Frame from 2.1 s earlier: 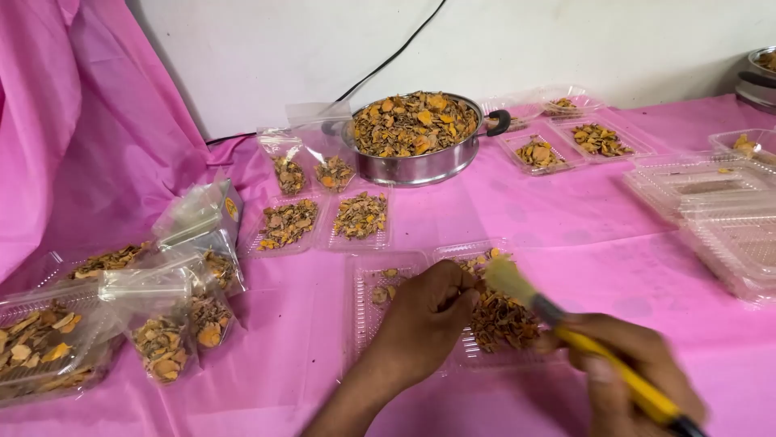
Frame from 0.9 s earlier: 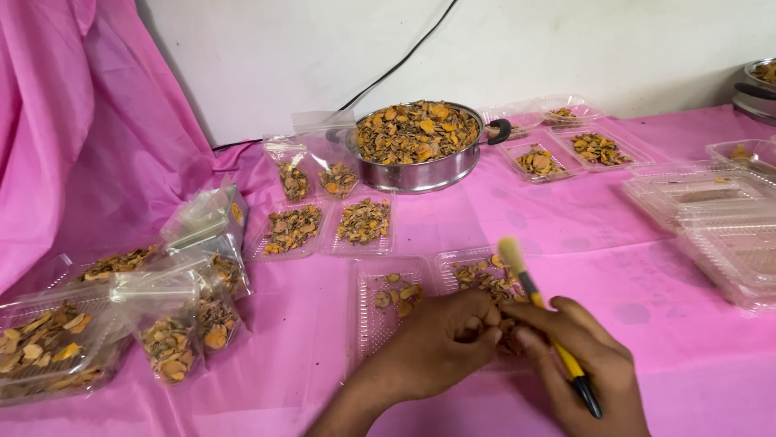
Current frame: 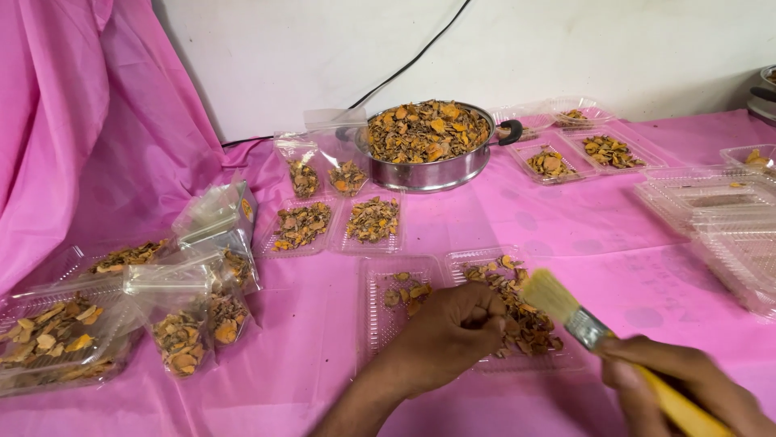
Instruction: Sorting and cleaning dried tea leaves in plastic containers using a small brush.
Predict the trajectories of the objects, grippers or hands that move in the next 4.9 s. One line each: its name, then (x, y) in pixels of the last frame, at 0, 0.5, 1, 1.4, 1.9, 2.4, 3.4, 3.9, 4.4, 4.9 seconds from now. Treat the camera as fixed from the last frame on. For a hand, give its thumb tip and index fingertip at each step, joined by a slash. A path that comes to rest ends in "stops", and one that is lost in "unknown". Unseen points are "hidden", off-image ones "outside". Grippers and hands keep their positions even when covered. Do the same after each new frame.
small yellow-handled brush: (624, 362) (584, 374) (630, 296) (542, 239) (543, 247) (556, 321) (627, 345) (559, 368) (587, 342) (569, 338)
small dried brown slice: (504, 317) (492, 305) hidden hidden hidden hidden hidden hidden hidden hidden
thin dried tan slice: hidden hidden hidden hidden hidden (499, 298) (492, 305) (482, 306) (495, 305) (518, 327)
left hand: (496, 329)/(486, 335) (478, 313)/(486, 314) (425, 289)/(432, 304) (426, 288)/(427, 296) (447, 293)/(450, 303) (487, 307)/(483, 325) (476, 325)/(470, 320) (474, 317)/(481, 318) (478, 326)/(472, 321) (509, 326)/(505, 333)
right hand: (610, 358)/(609, 340) (575, 375)/(561, 361) (603, 296)/(582, 291) (506, 271)/(509, 270) (510, 274)/(509, 272) (508, 321)/(508, 312) (663, 345)/(598, 305) (576, 362)/(527, 343) (580, 346)/(549, 323) (543, 339)/(525, 332)

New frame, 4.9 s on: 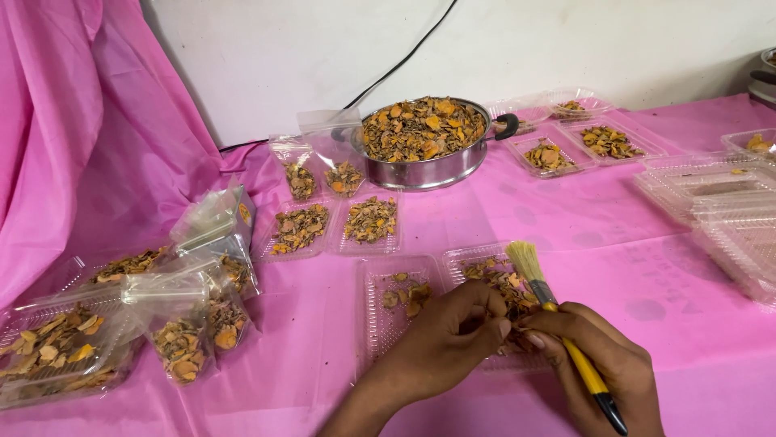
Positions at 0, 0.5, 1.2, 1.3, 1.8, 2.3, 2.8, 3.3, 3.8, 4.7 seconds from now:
small yellow-handled brush: (565, 335) (586, 341) (587, 362) (629, 344) (550, 251) (537, 254) (507, 274) (539, 281) (537, 293) (544, 310)
thin dried tan slice: (514, 325) (508, 324) (475, 290) hidden hidden hidden hidden hidden hidden hidden
left hand: (505, 324)/(501, 331) (496, 346)/(505, 339) (466, 299)/(474, 300) (451, 299)/(456, 304) (433, 289)/(434, 303) (440, 290)/(436, 302) (447, 291)/(443, 305) (481, 308)/(484, 316) (477, 308)/(477, 321) (492, 306)/(484, 325)
right hand: (539, 337)/(520, 330) (566, 324)/(557, 295) (582, 352)/(564, 326) (604, 323)/(595, 299) (520, 278)/(513, 270) (525, 283)/(515, 286) (527, 309)/(494, 306) (502, 300)/(496, 302) (494, 305)/(492, 303) (504, 314)/(501, 303)

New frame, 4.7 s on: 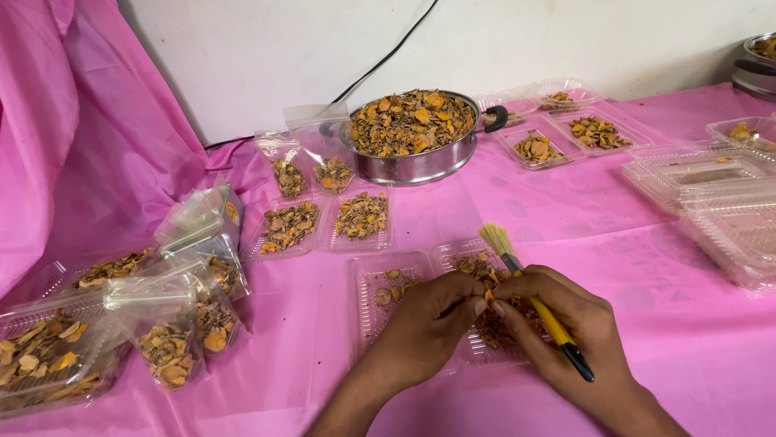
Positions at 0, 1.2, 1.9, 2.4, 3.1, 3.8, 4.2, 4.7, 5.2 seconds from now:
small yellow-handled brush: (537, 302) (583, 346) (568, 380) (547, 319) (550, 330) (582, 352) (552, 366) (622, 335) (576, 307)
dried orange slice: (489, 297) (482, 292) (479, 291) (496, 312) (499, 310) (489, 300) (477, 298) hidden hidden
left hand: (485, 300)/(477, 319) (475, 291)/(455, 313) (469, 293)/(464, 312) (490, 312)/(480, 330) (493, 313)/(493, 325) (479, 303)/(478, 316) (466, 305)/(485, 309) (439, 288)/(441, 290) (442, 288)/(438, 300)
right hand: (498, 308)/(494, 297) (573, 351)/(566, 316) (559, 381)/(523, 354) (505, 319)/(496, 300) (511, 329)/(512, 317) (576, 361)/(568, 323) (542, 374)/(518, 343) (592, 327)/(566, 299) (554, 342)/(528, 334)

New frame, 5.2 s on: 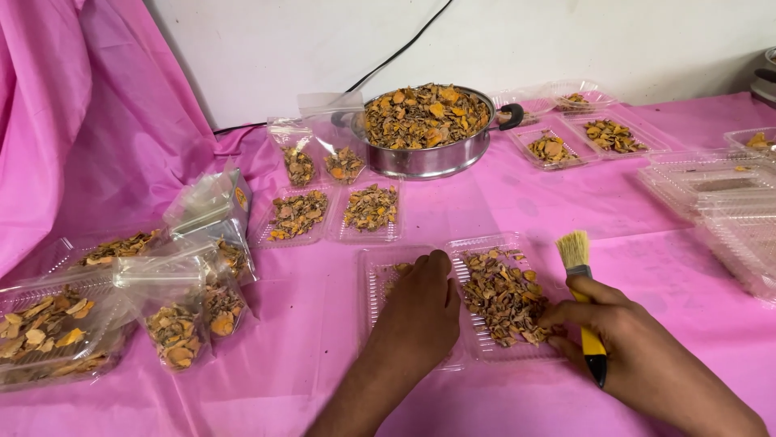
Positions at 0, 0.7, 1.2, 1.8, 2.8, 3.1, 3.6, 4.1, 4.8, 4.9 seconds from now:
small yellow-handled brush: (586, 308) (575, 307) (570, 311) (573, 310) (616, 353) (573, 366) (585, 355) (567, 360) (572, 350) (587, 347)
dried pinkish-tan slice: hidden hidden hidden (523, 328) (504, 312) (492, 300) (488, 293) (490, 294) (487, 289) (488, 287)
left hand: (451, 283)/(447, 295) (457, 284)/(454, 299) (461, 285)/(456, 298) (474, 302)/(471, 317) (488, 320)/(490, 327) (484, 307)/(492, 309) (481, 304)/(475, 306) (474, 309)/(474, 310) (481, 291)/(478, 303) (472, 296)/(487, 295)
right hand: (562, 343)/(536, 333) (542, 337)/(534, 334) (541, 337)/(537, 343) (531, 337)/(526, 334) (571, 324)/(563, 318) (557, 367)/(543, 338) (570, 357)/(568, 325) (556, 366)/(530, 335) (553, 347)/(536, 321) (574, 343)/(570, 318)

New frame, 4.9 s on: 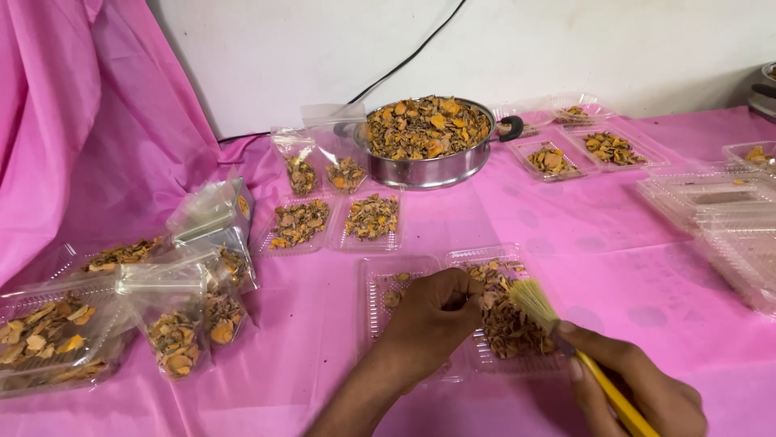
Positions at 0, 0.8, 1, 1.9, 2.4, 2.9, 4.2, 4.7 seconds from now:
small yellow-handled brush: (584, 359) (569, 373) (600, 354) (586, 360) (582, 360) (586, 389) (588, 397) (600, 363)
dried pinkish-tan slice: (486, 299) (486, 306) (507, 324) (534, 347) (533, 358) (512, 335) (508, 320) (544, 342)
left hand: (471, 307)/(485, 306) (472, 314)/(477, 317) (487, 330)/(479, 338) (520, 346)/(519, 359) (526, 356)/(516, 369) (502, 336)/(495, 345) (502, 319)/(502, 333) (530, 347)/(541, 351)
right hand: (572, 355)/(568, 331) (552, 371)/(541, 342) (575, 339)/(553, 325) (545, 362)/(546, 344) (553, 377)/(540, 356) (601, 389)/(567, 362) (600, 390)/(572, 377) (552, 354)/(545, 340)

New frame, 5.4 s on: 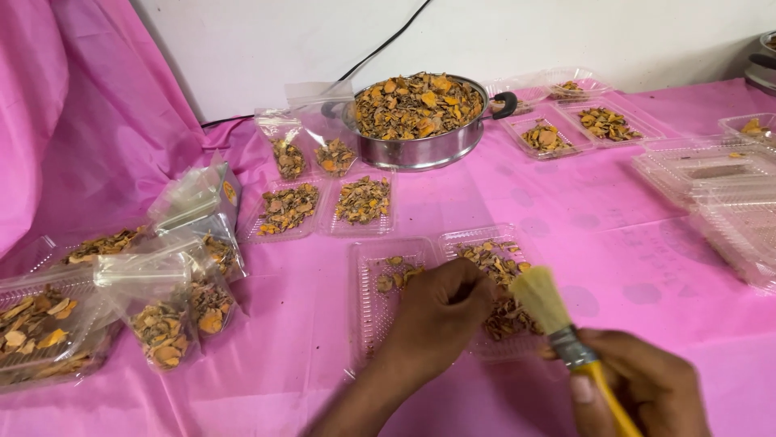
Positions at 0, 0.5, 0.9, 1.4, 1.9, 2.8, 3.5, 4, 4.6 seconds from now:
small yellow-handled brush: (581, 363) (555, 367) (639, 342) (529, 233) (543, 258) (592, 348) (618, 340) (590, 353) (581, 333)
dried pinkish-tan slice: (500, 293) (483, 277) hidden hidden hidden hidden hidden hidden hidden
small dried yellow-brown slice: hidden hidden hidden hidden hidden (487, 290) (486, 293) (493, 302) (517, 315)
left hand: (490, 288)/(473, 311) (474, 272)/(481, 287) (422, 265)/(419, 288) (419, 264)/(415, 282) (454, 279)/(455, 293) (484, 300)/(476, 310) (481, 309)/(477, 314) (485, 312)/(486, 318) (502, 323)/(506, 331)
right hand: (573, 378)/(575, 335) (542, 367)/(530, 354) (609, 316)/(598, 305) (511, 279)/(493, 253) (512, 278)/(507, 289) (563, 326)/(543, 311) (596, 312)/(583, 288) (557, 331)/(537, 309) (536, 326)/(532, 312)

